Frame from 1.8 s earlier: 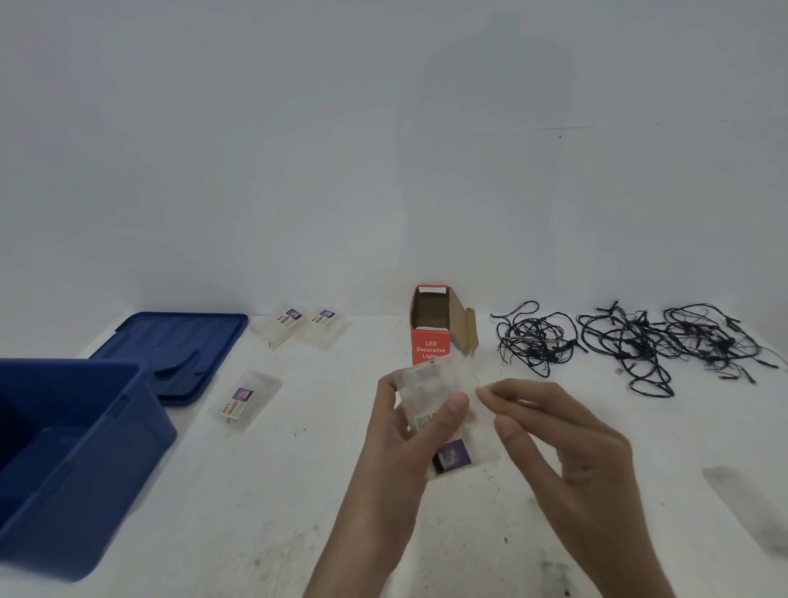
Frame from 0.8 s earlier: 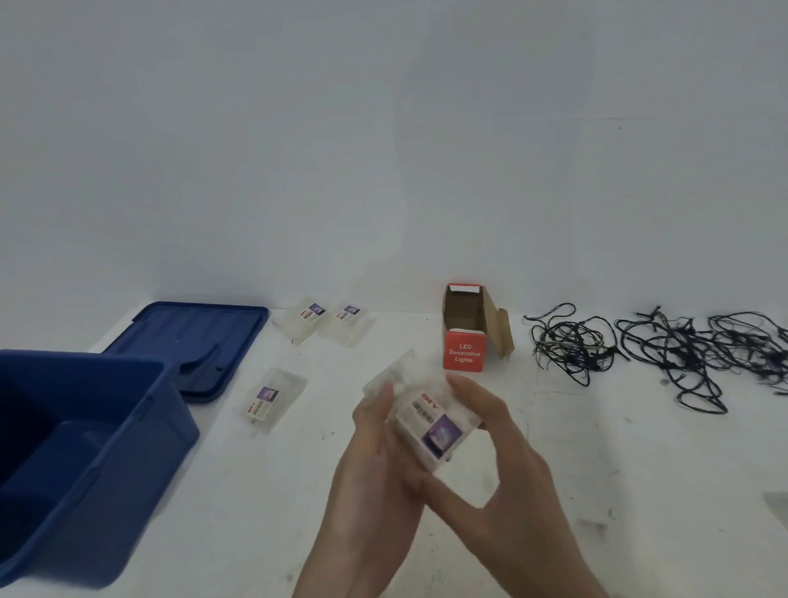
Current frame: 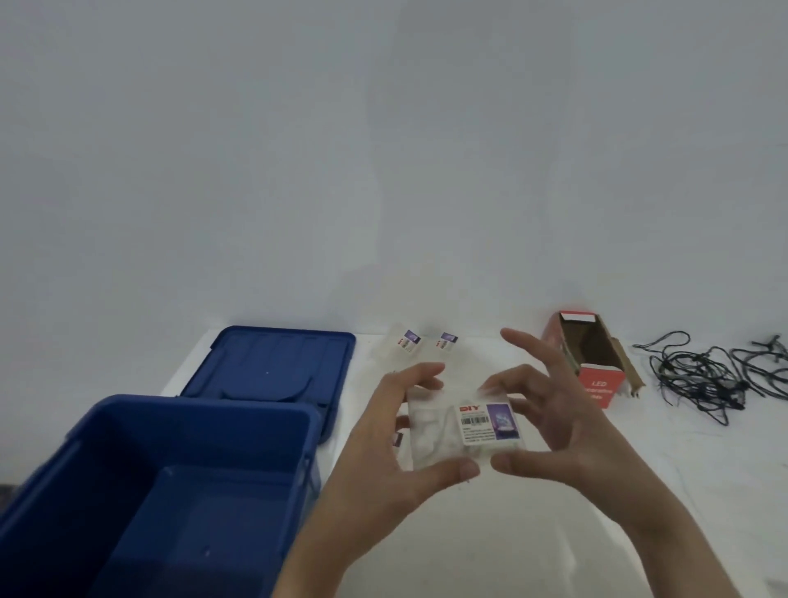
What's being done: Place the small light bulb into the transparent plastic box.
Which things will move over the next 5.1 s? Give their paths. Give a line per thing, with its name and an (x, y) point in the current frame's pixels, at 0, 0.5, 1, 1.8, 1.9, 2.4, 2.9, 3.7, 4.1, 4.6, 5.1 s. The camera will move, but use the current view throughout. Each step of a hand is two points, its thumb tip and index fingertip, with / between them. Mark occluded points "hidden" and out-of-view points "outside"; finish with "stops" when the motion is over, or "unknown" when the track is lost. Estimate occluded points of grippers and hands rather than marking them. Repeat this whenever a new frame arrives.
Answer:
clear plastic box with purple label: (465, 430) (470, 414) (442, 425) stops
wire light with clear battery case: hidden hidden hidden (740, 534) (740, 534) outside outside outside outside outside outside
left hand: (492, 471)/(454, 365) (454, 452)/(415, 393) (438, 443)/(441, 411) (708, 549)/(715, 521) (757, 575)/(758, 541) outside outside outside outside outside outside
right hand: (491, 469)/(498, 335) (470, 448)/(477, 377) (437, 435)/(456, 401) (716, 536)/(710, 494) (764, 560)/(762, 516) outside outside outside outside outside outside

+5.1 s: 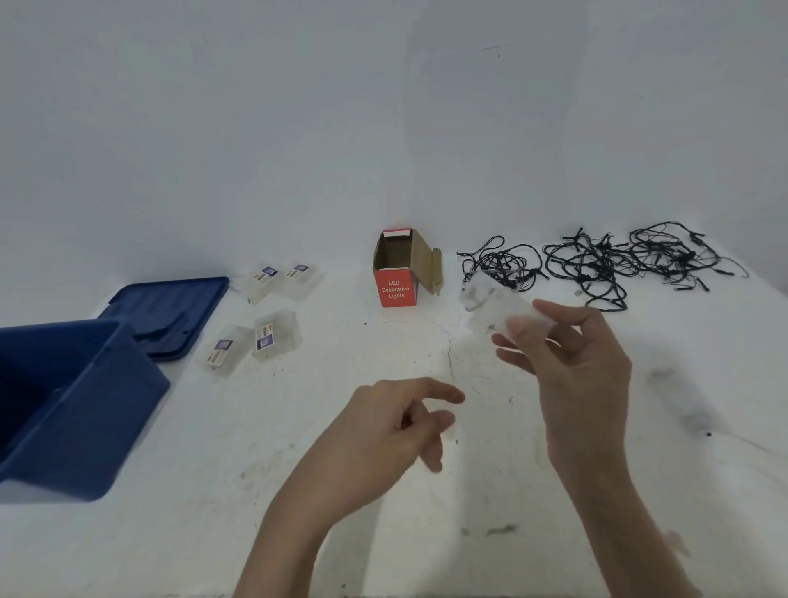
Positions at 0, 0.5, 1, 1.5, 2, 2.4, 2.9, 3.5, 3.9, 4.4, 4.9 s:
wire light with clear battery case: (506, 313) (443, 395) (503, 312) (482, 333) (467, 372) (472, 339) (466, 327) (471, 335) (470, 345) (423, 341) (328, 302)
left hand: (450, 405)/(474, 395) (428, 304)/(430, 315) (460, 391)/(477, 394) (447, 337)/(443, 345) (456, 315)/(455, 331) (444, 350)/(466, 357) (441, 351)/(459, 336) (450, 329)/(461, 342) (451, 351)/(457, 344) (389, 354)/(413, 335) (275, 314)/(283, 289)
right hand: (516, 319)/(535, 308) (460, 400)/(464, 378) (517, 320)/(528, 306) (486, 340)/(501, 326) (491, 381)/(486, 361) (502, 349)/(475, 336) (477, 336)/(490, 323) (455, 351)/(491, 330) (455, 362)/(457, 335) (410, 354)/(412, 328) (299, 314)/(314, 302)

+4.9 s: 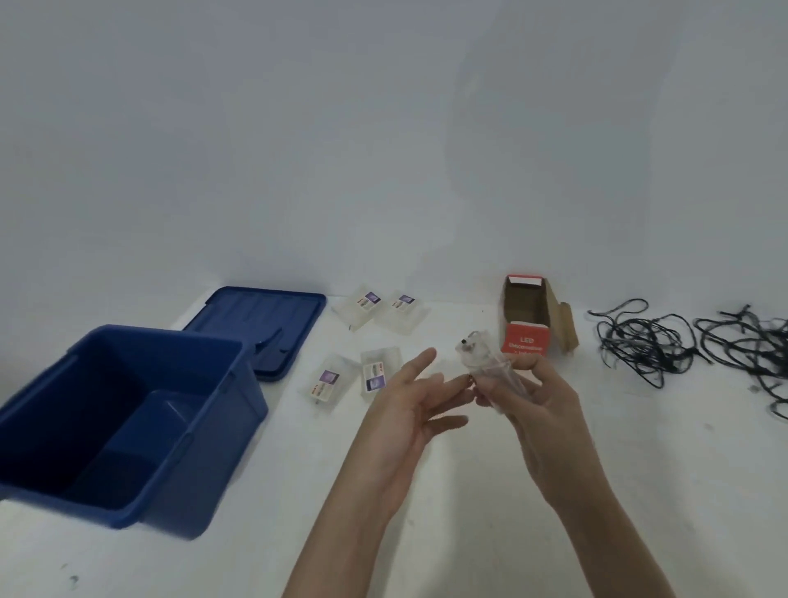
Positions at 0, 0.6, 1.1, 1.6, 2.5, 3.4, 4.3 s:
wire light with clear battery case: (492, 369) (400, 314) (487, 309) (684, 463) (752, 543) (716, 532) (691, 537)
clear plastic box with purple label: (361, 307) (359, 304) (439, 356) (603, 505) (695, 548) (717, 538) (695, 543)
left hand: (440, 379)/(443, 345) (356, 322)/(343, 300) (409, 353)/(449, 315) (576, 483)/(519, 456) (677, 489)/(630, 430) (671, 470)/(647, 414) (689, 473)/(679, 457)
right hand: (470, 384)/(490, 373) (379, 318)/(406, 327) (470, 324)/(483, 310) (656, 466)/(684, 465) (748, 551)/(734, 533) (781, 583)/(712, 545) (753, 546)/(710, 502)

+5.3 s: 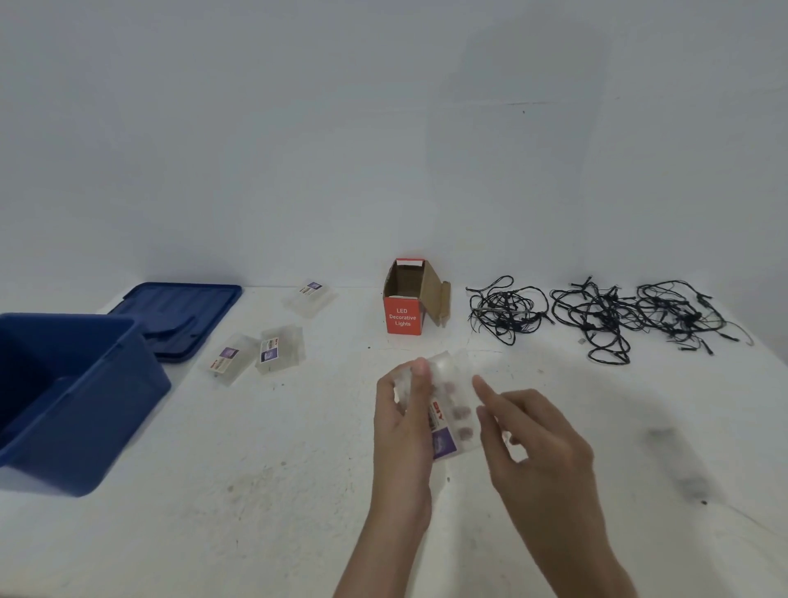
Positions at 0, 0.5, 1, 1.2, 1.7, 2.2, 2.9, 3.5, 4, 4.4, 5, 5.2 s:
wire light with clear battery case: (436, 406) (432, 408) (431, 408) (437, 409) (461, 408) (457, 406) (282, 397) (248, 399) stops
clear plastic box with purple label: (437, 408) (433, 410) (432, 409) (437, 410) (463, 408) (458, 406) (283, 396) (250, 399) stops
wire light with clear battery case: (677, 464) (677, 464) (677, 464) (677, 464) (677, 464) (677, 464) (677, 464) (677, 464) (677, 464) (628, 469) (403, 367) (390, 328)
left hand: (426, 362)/(432, 357) (427, 361)/(430, 357) (417, 362)/(428, 356) (407, 367)/(429, 364) (467, 404)/(440, 349) (458, 440)/(436, 357) (285, 413)/(277, 362) (326, 386)/(332, 354) (602, 457)/(613, 436) (667, 523)/(632, 461) (364, 340)/(382, 375) (364, 340)/(359, 295)
right hand: (479, 414)/(470, 378) (474, 422)/(461, 381) (478, 426)/(458, 364) (457, 438)/(466, 355) (468, 461)/(488, 352) (478, 444)/(510, 330) (304, 411)/(308, 353) (338, 388)/(328, 364) (644, 446)/(682, 423) (614, 455)/(624, 450) (423, 377)/(410, 361) (418, 362)/(390, 341)

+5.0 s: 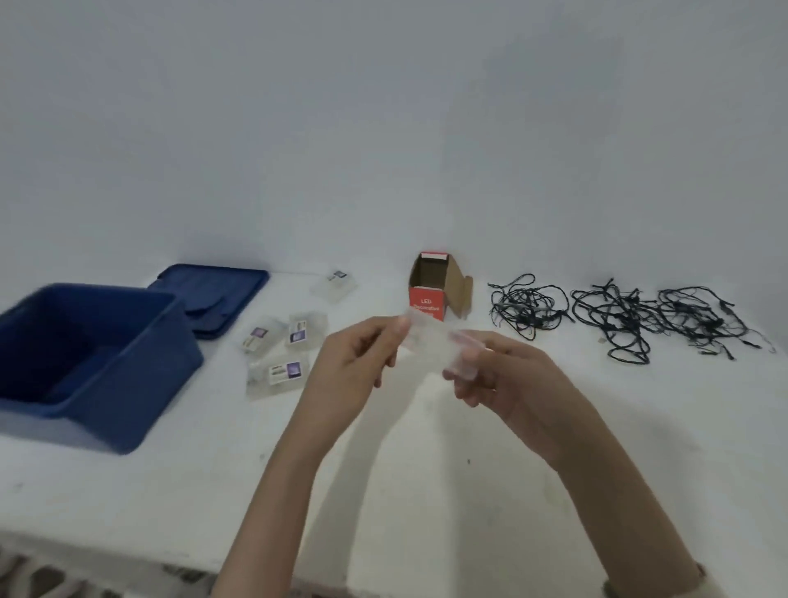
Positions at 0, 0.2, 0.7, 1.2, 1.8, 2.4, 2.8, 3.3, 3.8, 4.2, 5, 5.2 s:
wire light with clear battery case: (440, 343) (429, 304) (468, 321) (487, 298) (503, 340) (522, 310) (482, 375) (499, 318) (494, 350) (493, 375) (507, 358) (481, 404)
left hand: (404, 316)/(421, 348) (402, 317)/(397, 276) (475, 320)/(451, 331) (473, 332)/(493, 350) (477, 346)/(471, 362) (479, 390)/(497, 373) (467, 341)/(460, 355) (471, 370)/(496, 357) (469, 381)/(467, 396) (466, 376)/(492, 365) (468, 361)/(482, 357) (477, 314)/(483, 331)
right hand: (458, 352)/(443, 340) (463, 331)/(429, 318) (477, 323)/(446, 311) (520, 314)/(503, 292) (507, 350)/(501, 335) (558, 328)/(547, 306) (493, 383)/(494, 365) (528, 335)/(512, 320) (505, 361)/(508, 345) (542, 390)/(507, 364) (514, 368)/(520, 352) (496, 411)/(496, 388)

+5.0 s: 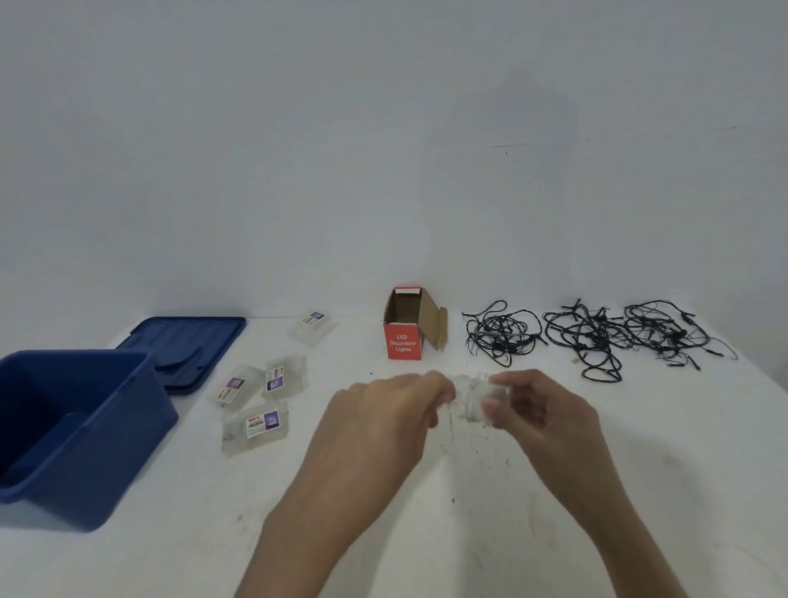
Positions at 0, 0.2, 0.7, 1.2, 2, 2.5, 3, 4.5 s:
wire light with clear battery case: (472, 398) (448, 449) (493, 365) (454, 430) (427, 378) (336, 344) (306, 325) (415, 340)
clear plastic box with purple label: (313, 325) (313, 325) (313, 325) (313, 325) (313, 325) (313, 325) (313, 325) (369, 353)
left hand: (434, 405)/(447, 400) (439, 357)/(448, 372) (455, 445)/(485, 420) (459, 385)/(459, 395) (411, 393)/(426, 393) (326, 341)/(331, 366) (300, 308)/(301, 323) (393, 349)/(360, 313)
right hand: (483, 405)/(487, 389) (464, 454)/(464, 430) (516, 375)/(515, 363) (470, 434)/(473, 418) (439, 392)/(447, 377) (337, 363)/(352, 327) (303, 324)/(311, 324) (416, 344)/(414, 336)

